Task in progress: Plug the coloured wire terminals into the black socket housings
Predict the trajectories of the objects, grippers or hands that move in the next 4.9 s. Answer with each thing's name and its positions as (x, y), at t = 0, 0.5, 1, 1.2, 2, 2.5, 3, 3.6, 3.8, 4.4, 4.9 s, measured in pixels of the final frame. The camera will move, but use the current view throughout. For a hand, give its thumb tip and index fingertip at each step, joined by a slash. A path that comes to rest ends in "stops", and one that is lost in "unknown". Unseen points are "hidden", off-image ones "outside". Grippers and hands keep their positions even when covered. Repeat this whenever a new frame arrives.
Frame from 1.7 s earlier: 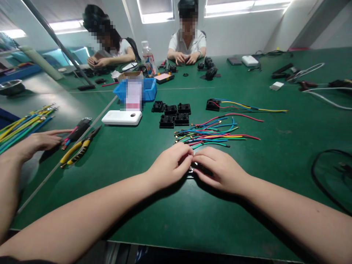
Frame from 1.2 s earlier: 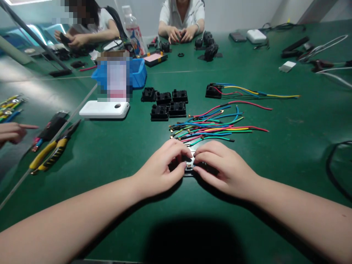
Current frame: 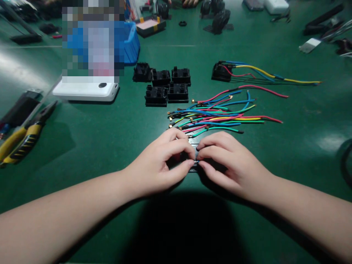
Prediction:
black socket housing: (194, 157) (194, 157) (197, 156) (196, 156) (196, 154) (195, 151) (202, 154) (200, 158) (200, 158) (198, 156) (198, 160)
short blue wire with terminal: (196, 162) (195, 162) (203, 162) (199, 161) (198, 162) (195, 158) (208, 163) (215, 167) (216, 166) hidden hidden
left hand: (192, 161)/(196, 162) (189, 157)/(192, 154) (183, 160)/(189, 162) (181, 157)/(188, 162) (183, 158)/(197, 164) (181, 156)/(193, 154) (189, 162)/(195, 157) (189, 162)/(193, 160) (188, 162)/(193, 161) (199, 178)/(204, 170) (185, 171)/(200, 166)
right hand: (202, 164)/(197, 162) (209, 162)/(199, 161) (226, 159)/(208, 169) (217, 162)/(203, 171) (212, 163)/(202, 166) (213, 164)/(208, 170) (224, 146)/(213, 155) (252, 187)/(246, 186) (248, 182)/(251, 190) (201, 171)/(200, 174) (215, 183)/(191, 171)

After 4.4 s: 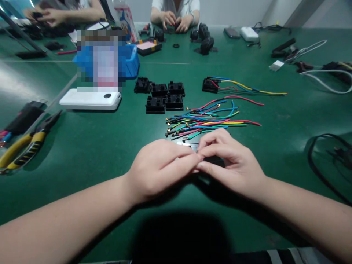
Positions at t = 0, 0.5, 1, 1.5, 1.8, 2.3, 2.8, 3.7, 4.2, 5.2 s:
black socket housing: (194, 151) (194, 156) (191, 156) (192, 156) (191, 155) (192, 157) stops
left hand: (196, 168)/(199, 162) (184, 164)/(196, 159) (146, 107)/(142, 132) (155, 114)/(159, 129) (185, 155)/(183, 155) (189, 161)/(188, 157) (188, 162)/(189, 163) (188, 164)/(179, 170) (187, 165)/(185, 167) (170, 136)/(177, 139)
right hand: (197, 163)/(197, 164) (208, 170)/(189, 161) (206, 159)/(195, 161) (206, 155)/(197, 158) (202, 157)/(195, 156) (198, 161)/(194, 154) (198, 160)/(195, 155) (198, 159)/(195, 155) (201, 162)/(193, 151) (210, 138)/(201, 125)

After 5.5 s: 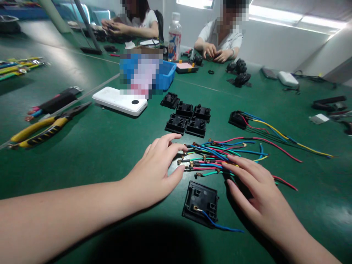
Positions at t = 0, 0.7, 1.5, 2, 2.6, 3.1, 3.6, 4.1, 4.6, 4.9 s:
black socket housing: (201, 203) (201, 203) (201, 203) (201, 203) (201, 203) (202, 203) (198, 196) (196, 192) stops
blue wire with black-sleeved terminal: hidden hidden (213, 171) (217, 176) (214, 196) (224, 185) (228, 196) (225, 203) (228, 204) (227, 200)
left hand: (181, 166)/(187, 154) (185, 166)/(195, 162) (186, 167)/(191, 166) (189, 171)/(191, 176) (198, 193)/(202, 195) (203, 222)/(203, 193) (196, 202)/(197, 188) (195, 196)/(195, 183) stops
right hand: (229, 184)/(222, 166) (233, 183)/(230, 173) (244, 183)/(240, 174) (237, 193)/(232, 184) (229, 210)/(219, 202) (230, 190)/(227, 196) (238, 203)/(231, 203) (237, 209)/(231, 210) (240, 209)/(233, 210) (238, 207)/(232, 207)

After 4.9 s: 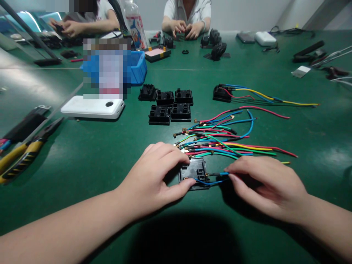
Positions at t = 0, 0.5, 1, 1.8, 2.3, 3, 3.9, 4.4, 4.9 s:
blue wire with black-sleeved terminal: (220, 174) (218, 175) (217, 177) (220, 175) (219, 177) (218, 177) (213, 178) stops
left hand: (189, 178)/(188, 166) (192, 179)/(188, 164) (193, 180)/(190, 164) (190, 180)/(193, 168) (188, 179)/(196, 171) (188, 180)/(198, 174) (191, 182)/(198, 176) (192, 182)/(197, 178) (192, 184)/(198, 181)
right hand: (231, 176)/(226, 179) (230, 178)/(225, 180) (231, 181)/(223, 180) (234, 181)/(224, 180) (232, 181)/(226, 184) (231, 181)/(224, 183) (230, 187)/(218, 180) stops

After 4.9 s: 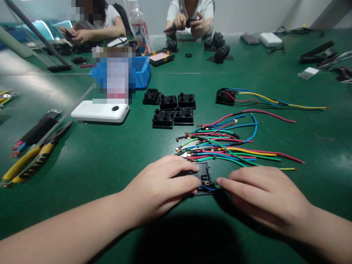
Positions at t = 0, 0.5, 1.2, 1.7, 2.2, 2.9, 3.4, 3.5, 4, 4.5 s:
blue wire with black-sleeved terminal: (214, 183) (214, 182) (215, 182) (215, 182) (214, 183) (214, 183) (215, 183) (215, 182) (213, 184) (205, 186)
left hand: (193, 189)/(200, 186) (190, 188)/(202, 186) (188, 188)/(205, 185) (188, 187)/(205, 185) (191, 189)/(205, 185) (192, 189)/(204, 185) (192, 187)/(207, 184) (192, 188)/(207, 185) (192, 190)/(203, 183) (192, 189)/(195, 187)
right hand: (234, 191)/(218, 184) (231, 190)/(219, 186) (231, 191)/(219, 184) (231, 190)/(219, 184) (230, 191)/(219, 183) (230, 191)/(218, 185) (230, 191)/(218, 183) (231, 192)/(219, 184) (230, 192)/(215, 185) (226, 195)/(206, 188)

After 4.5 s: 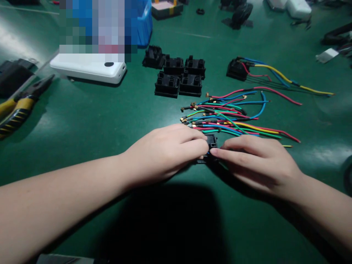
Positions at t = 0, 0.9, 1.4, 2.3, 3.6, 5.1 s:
black socket housing: (207, 147) (208, 148) (204, 148) (206, 155) (204, 153) (210, 155)
blue wire with black-sleeved terminal: (210, 154) (228, 152) (218, 152) (219, 156) hidden hidden
left hand: (199, 155)/(201, 154) (204, 158)/(206, 147) (205, 162)/(203, 146) (203, 160)/(208, 147) (204, 162)/(208, 150) (216, 163)/(221, 148)
right hand: (229, 162)/(212, 155) (232, 159)/(224, 145) (231, 166)/(214, 157) (216, 155)/(210, 145) (209, 161)/(207, 144) (216, 162)/(217, 148)

